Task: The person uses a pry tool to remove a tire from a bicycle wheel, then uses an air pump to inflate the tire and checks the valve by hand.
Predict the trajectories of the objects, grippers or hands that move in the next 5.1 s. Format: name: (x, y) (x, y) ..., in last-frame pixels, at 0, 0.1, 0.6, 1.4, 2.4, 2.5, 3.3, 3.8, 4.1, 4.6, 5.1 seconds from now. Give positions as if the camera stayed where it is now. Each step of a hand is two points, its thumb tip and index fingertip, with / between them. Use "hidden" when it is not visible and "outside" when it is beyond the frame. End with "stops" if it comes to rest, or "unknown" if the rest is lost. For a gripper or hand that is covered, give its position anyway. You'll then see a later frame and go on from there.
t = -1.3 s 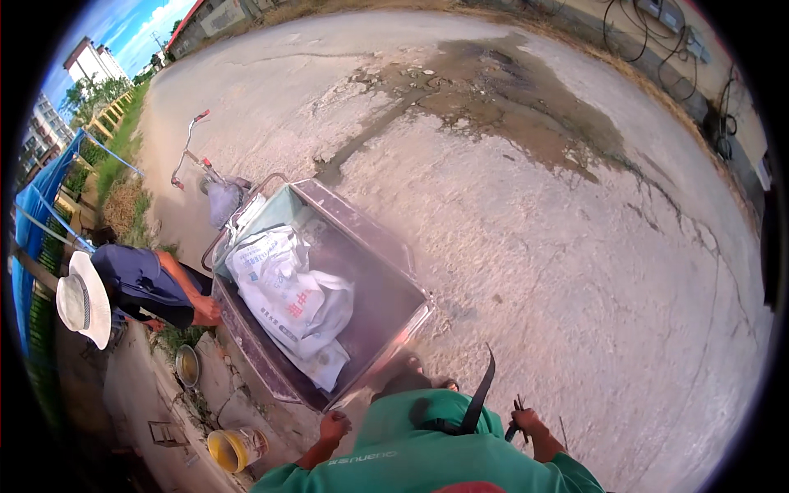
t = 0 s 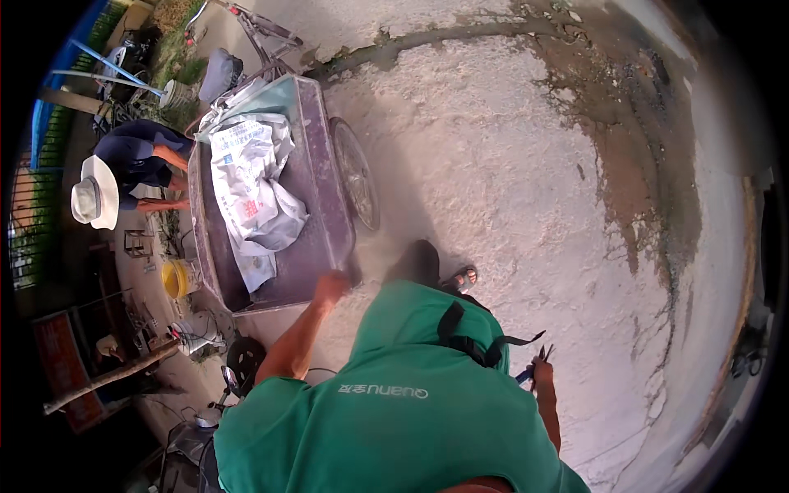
bunch of hand tools (blue-handled screwdriver and metal pry bars): (535, 365) (578, 336) (583, 244) (559, 101) (414, 19) (396, 20) (289, 107) (300, 149) (302, 147) (306, 145) (298, 149)
left hand: (348, 282)/(348, 277) (358, 289)/(359, 289) (367, 220)/(367, 219) (421, 230)/(426, 233) (401, 206)/(408, 207) (417, 211)/(423, 214) (452, 122)/(456, 125) (406, 147)/(406, 149) (383, 157)/(380, 159) (364, 155)/(361, 157) (336, 160)/(334, 159)
right hand: (529, 362)/(527, 366) (579, 319)/(573, 325) (547, 275)/(551, 282) (546, 103)/(553, 107) (412, 23)/(413, 25) (393, 24)/(394, 27) (290, 112)/(294, 117) (290, 156)/(297, 160) (294, 160)/(300, 164) (298, 156)/(305, 163) (291, 160)/(297, 167)

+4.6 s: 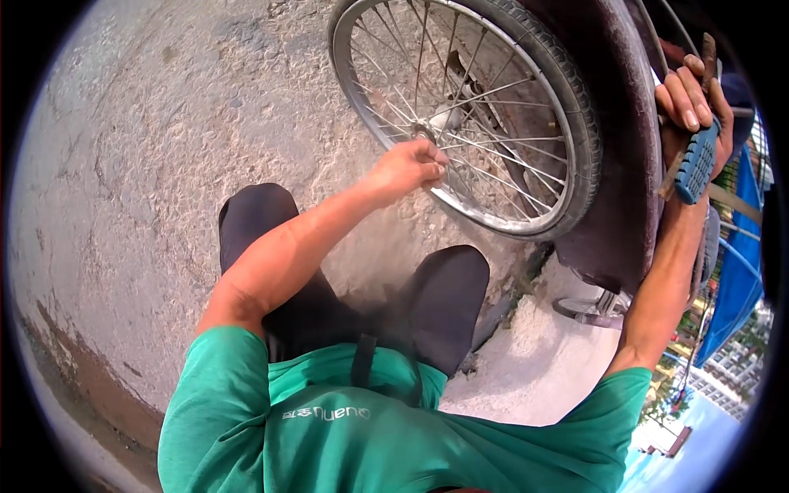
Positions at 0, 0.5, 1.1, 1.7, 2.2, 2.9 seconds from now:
bunch of hand tools (blue-handled screwdriver and metal pry bars): (703, 126) (688, 112) (674, 89) stops
left hand: (440, 175)/(443, 169) (529, 122)/(531, 125) (522, 110)/(524, 114) (524, 109)/(526, 113) (533, 117)/(527, 107) (529, 134)/(525, 116)
right hand: (717, 87)/(693, 64) (695, 77)/(676, 56) (681, 61)/(661, 41) (679, 58)/(657, 39) stops

